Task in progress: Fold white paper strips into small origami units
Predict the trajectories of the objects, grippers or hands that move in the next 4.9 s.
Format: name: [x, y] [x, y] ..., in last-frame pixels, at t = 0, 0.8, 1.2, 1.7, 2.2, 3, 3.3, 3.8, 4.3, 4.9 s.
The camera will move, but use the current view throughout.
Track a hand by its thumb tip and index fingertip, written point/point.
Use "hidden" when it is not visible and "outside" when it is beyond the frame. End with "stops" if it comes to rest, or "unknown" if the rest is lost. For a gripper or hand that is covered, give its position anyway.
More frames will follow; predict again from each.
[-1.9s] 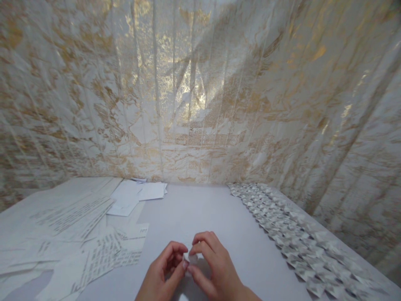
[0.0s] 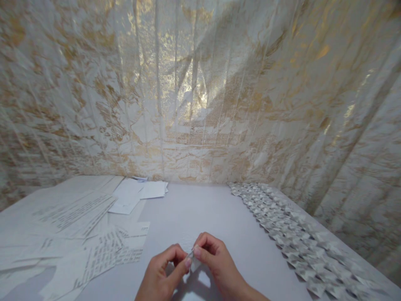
small white origami boat: [192, 258] [189, 251] [190, 249] [191, 253] [190, 259] [191, 255] [192, 257] [190, 258] [191, 259] [189, 256]
left hand: [191, 257]/[186, 276] [187, 252]/[188, 250] [185, 250]/[186, 248] [189, 253]/[186, 264] [187, 254]/[183, 259] [188, 255]/[186, 264] [188, 257]/[185, 265] [187, 255]/[184, 256] [189, 257]/[187, 260] [183, 252]/[181, 259]
right hand: [193, 251]/[197, 257] [196, 245]/[193, 249] [192, 258]/[191, 249] [192, 253]/[194, 258] [193, 252]/[194, 247] [192, 256]/[198, 257] [192, 255]/[199, 256] [191, 257]/[200, 258] [191, 254]/[196, 246] [194, 247]/[194, 259]

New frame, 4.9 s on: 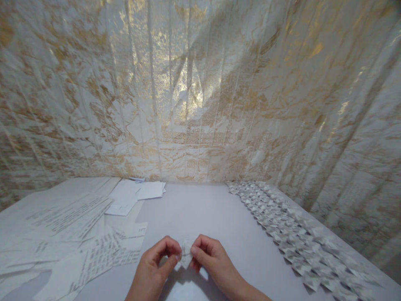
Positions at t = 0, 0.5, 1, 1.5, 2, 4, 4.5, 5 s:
left hand: [181, 251]/[179, 259] [184, 245]/[187, 256] [185, 245]/[183, 262] [188, 250]/[192, 260] [189, 251]/[190, 264] [187, 248]/[188, 251] [193, 263]/[193, 259] [191, 252]/[197, 251]
right hand: [191, 246]/[192, 257] [188, 262]/[185, 254] [187, 262]/[184, 260] [188, 253]/[193, 254] [189, 255]/[188, 249] unknown

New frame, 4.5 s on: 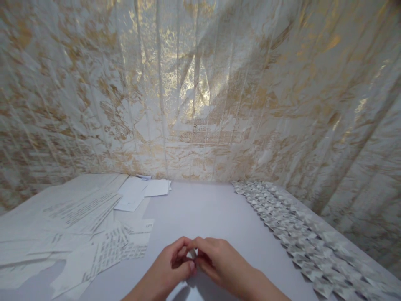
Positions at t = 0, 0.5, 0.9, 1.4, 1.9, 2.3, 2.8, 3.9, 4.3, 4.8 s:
left hand: [200, 261]/[199, 257] [197, 250]/[203, 249] [193, 251]/[198, 240] [193, 253]/[194, 239] [189, 246]/[187, 252] [195, 257]/[191, 257] [189, 253]/[189, 249] [194, 253]/[183, 254] [194, 253]/[187, 257] [193, 243]/[188, 259]
right hand: [199, 261]/[187, 259] [194, 257]/[183, 249] [192, 258]/[187, 251] [194, 253]/[187, 246] [195, 254]/[189, 259] [193, 251]/[193, 242] [197, 253]/[194, 249] [192, 253]/[195, 244] [196, 249]/[202, 250] [194, 260]/[190, 255]

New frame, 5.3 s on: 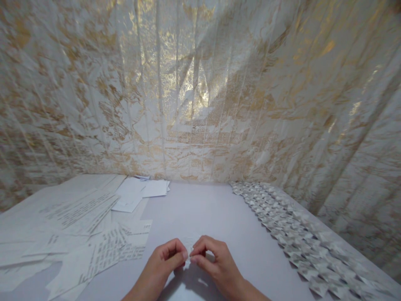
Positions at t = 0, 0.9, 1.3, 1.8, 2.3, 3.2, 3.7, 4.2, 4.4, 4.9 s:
small white origami boat: [189, 257] [190, 256] [190, 257] [190, 253] [189, 254] [190, 252] stops
left hand: [189, 251]/[185, 263] [194, 256]/[183, 269] [196, 257]/[186, 270] [190, 249]/[184, 252] [190, 252]/[187, 260] [192, 252]/[189, 263] [191, 245]/[191, 256] [188, 247]/[191, 249] [186, 255]/[190, 248] [183, 248]/[186, 245]
right hand: [188, 257]/[190, 263] [192, 256]/[192, 250] [191, 257]/[192, 255] [191, 261]/[191, 254] [190, 249]/[192, 258] [187, 253]/[192, 262] [193, 244]/[192, 261] [199, 252]/[190, 242] [202, 256]/[192, 241] [202, 257]/[194, 242]

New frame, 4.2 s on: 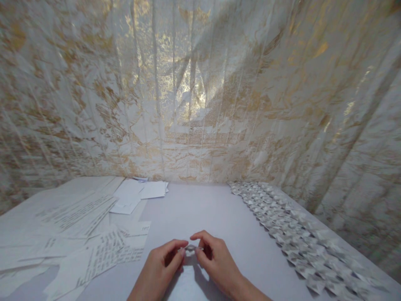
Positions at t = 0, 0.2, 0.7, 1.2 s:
left hand: [186, 248]/[190, 250] [185, 256]/[189, 249] [182, 250]/[185, 247] [184, 249]/[184, 245]

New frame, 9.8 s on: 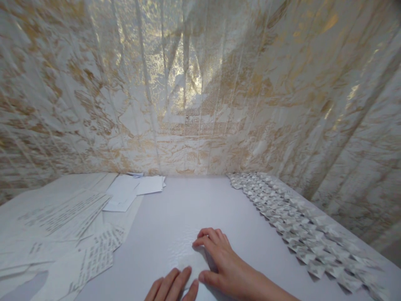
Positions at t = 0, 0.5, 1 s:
white paper slip with writing: [191, 269] [191, 277] [199, 268]
right hand: [206, 279]/[193, 252] [213, 281]/[194, 264] [206, 280]/[197, 259]

